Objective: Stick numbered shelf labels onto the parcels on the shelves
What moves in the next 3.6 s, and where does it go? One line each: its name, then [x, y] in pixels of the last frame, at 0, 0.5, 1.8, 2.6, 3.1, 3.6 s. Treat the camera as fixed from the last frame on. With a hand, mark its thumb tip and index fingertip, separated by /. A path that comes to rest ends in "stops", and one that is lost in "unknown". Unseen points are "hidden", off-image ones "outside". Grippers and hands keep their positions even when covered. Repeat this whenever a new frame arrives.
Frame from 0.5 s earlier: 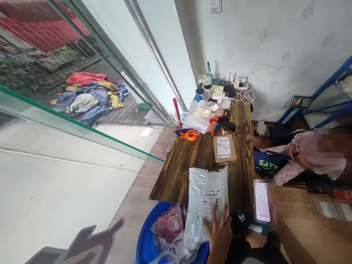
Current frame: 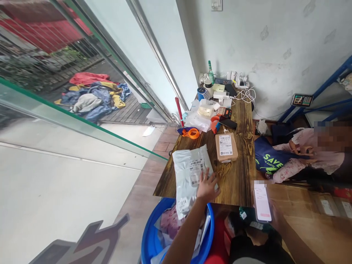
smartphone: [262, 202] [239, 196] [240, 193] outside outside hidden
light grey plastic mailer: [193, 177] [192, 169] [197, 164] [309, 248] hidden hidden
left hand: [218, 189]/[220, 182] [195, 179]/[184, 173] [196, 168]/[188, 162] outside outside unknown
right hand: [266, 198]/[258, 199] [242, 193]/[238, 188] [244, 188]/[238, 190] outside unknown

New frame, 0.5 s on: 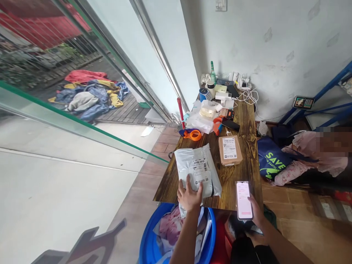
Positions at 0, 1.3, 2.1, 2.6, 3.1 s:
smartphone: [244, 200] [245, 197] outside outside hidden
light grey plastic mailer: [196, 173] [202, 168] [332, 263] hidden hidden
left hand: [198, 182]/[186, 176] [200, 171]/[191, 165] outside outside unknown
right hand: [247, 198]/[242, 192] [249, 192]/[242, 194] outside unknown

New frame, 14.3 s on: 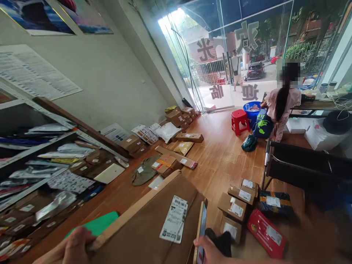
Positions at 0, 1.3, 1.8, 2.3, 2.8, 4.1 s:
smartphone: hidden hidden [225, 99] [234, 99] [232, 90] [230, 97]
large cardboard box: hidden hidden [214, 95] [227, 100] stops

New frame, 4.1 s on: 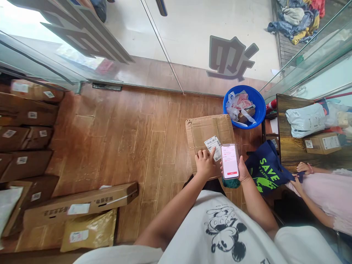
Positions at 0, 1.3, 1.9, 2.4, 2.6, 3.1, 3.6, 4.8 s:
smartphone: [230, 161] [230, 157] [233, 160] [235, 164] [237, 165] [238, 165] [244, 175] outside
left hand: [212, 165]/[214, 148] [218, 161]/[214, 143] [217, 154]/[217, 145] [230, 151]/[227, 159] [230, 151]/[230, 159] [238, 160]/[229, 143] [246, 163]/[241, 156] outside
right hand: [241, 156]/[223, 158] [230, 172]/[229, 153] [234, 174]/[233, 155] [241, 165]/[236, 156] [243, 165]/[237, 157] [251, 165]/[236, 155] [262, 173]/[240, 157] outside

